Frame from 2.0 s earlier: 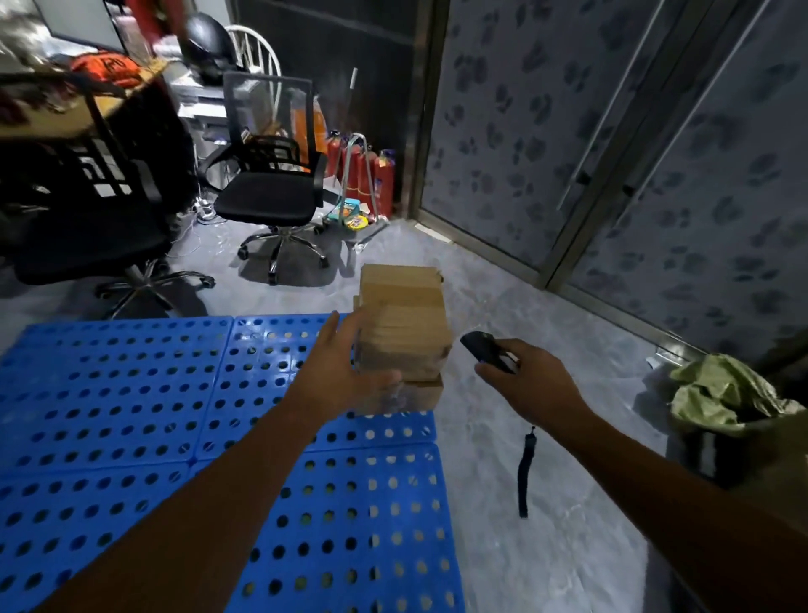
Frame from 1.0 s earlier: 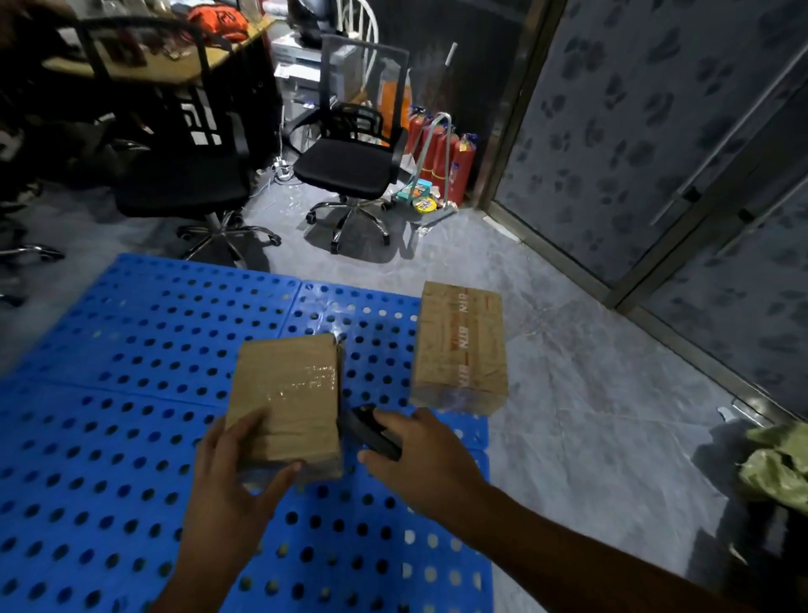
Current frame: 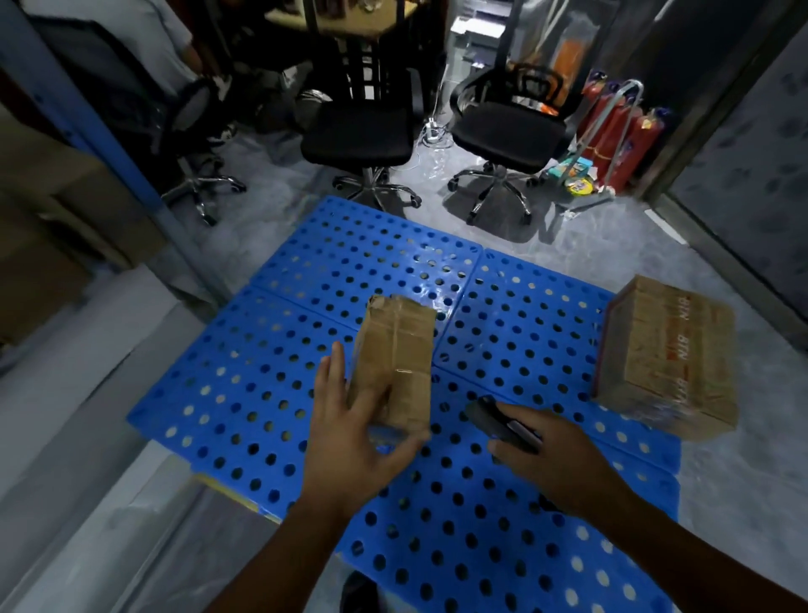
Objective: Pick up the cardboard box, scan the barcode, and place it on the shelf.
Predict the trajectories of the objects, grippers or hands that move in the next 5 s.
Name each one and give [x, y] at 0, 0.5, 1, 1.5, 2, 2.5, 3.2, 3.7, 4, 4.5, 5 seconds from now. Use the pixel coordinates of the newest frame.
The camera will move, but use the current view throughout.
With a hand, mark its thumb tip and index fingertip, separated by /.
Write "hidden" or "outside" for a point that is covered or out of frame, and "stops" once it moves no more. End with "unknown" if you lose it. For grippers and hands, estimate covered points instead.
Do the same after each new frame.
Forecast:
small cardboard box with white label: [394, 364] [325, 363] [275, 370] [308, 394] [327, 460] outside hidden outside outside outside hidden
black handheld barcode scanner with strap: [502, 425] [437, 386] [372, 365] [407, 359] [437, 405] outside outside outside outside outside outside
left hand: [420, 430]/[387, 368] [346, 427]/[310, 380] [338, 419]/[292, 371] [359, 435]/[292, 390] [369, 490]/[284, 455] outside unknown
right hand: [487, 442]/[483, 403] [426, 407]/[431, 358] [373, 390]/[354, 344] [413, 383]/[392, 345] [448, 432]/[413, 392] outside unknown

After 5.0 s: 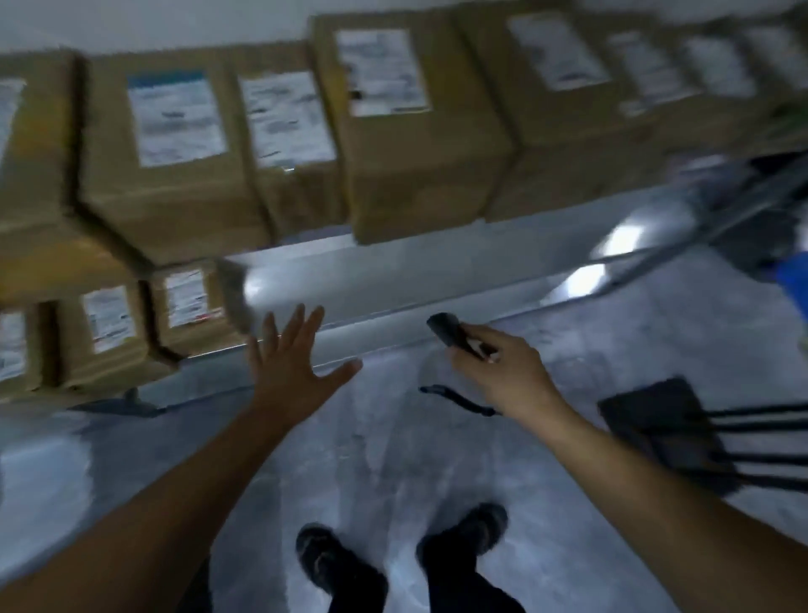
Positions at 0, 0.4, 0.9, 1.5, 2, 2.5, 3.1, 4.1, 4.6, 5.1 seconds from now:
black handheld barcode scanner with strap: [458, 337] outside outside outside outside outside outside outside outside outside
left hand: [357, 360]/[317, 304] outside outside outside outside outside outside outside outside outside
right hand: [449, 348]/[448, 326] outside outside outside outside outside outside outside outside outside

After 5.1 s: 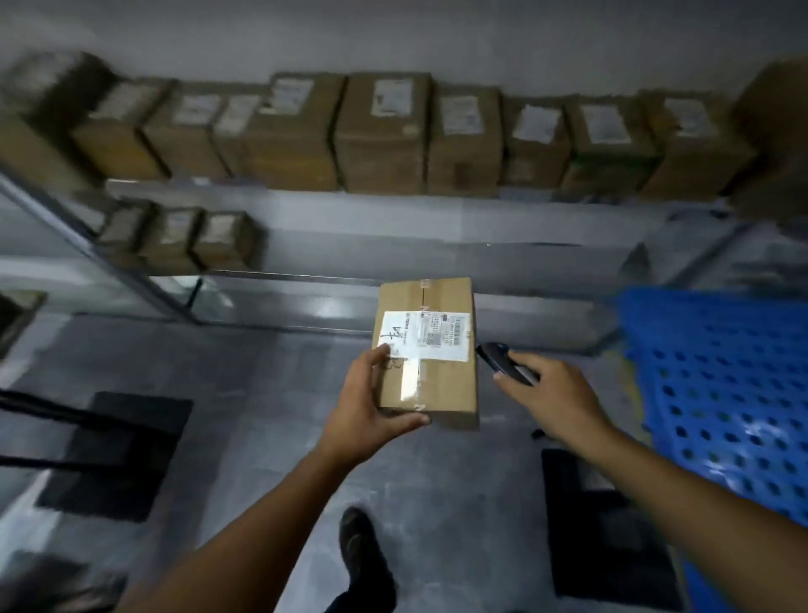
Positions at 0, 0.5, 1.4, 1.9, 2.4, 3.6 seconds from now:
cardboard box with printed tape: [428, 350] [246, 284] [248, 232] [263, 236] hidden hidden
black handheld barcode scanner with strap: [506, 363] [316, 296] [290, 252] [370, 287] [498, 331] [530, 263]
left hand: [430, 422]/[390, 346] [260, 325]/[231, 285] [257, 258]/[245, 241] [302, 257]/[301, 241] [422, 292]/[420, 276] [488, 256]/[483, 249]
right hand: [494, 376]/[501, 355] [306, 301]/[310, 300] [285, 255]/[291, 256] [361, 288]/[380, 280] [490, 331]/[509, 326] [522, 266]/[539, 261]

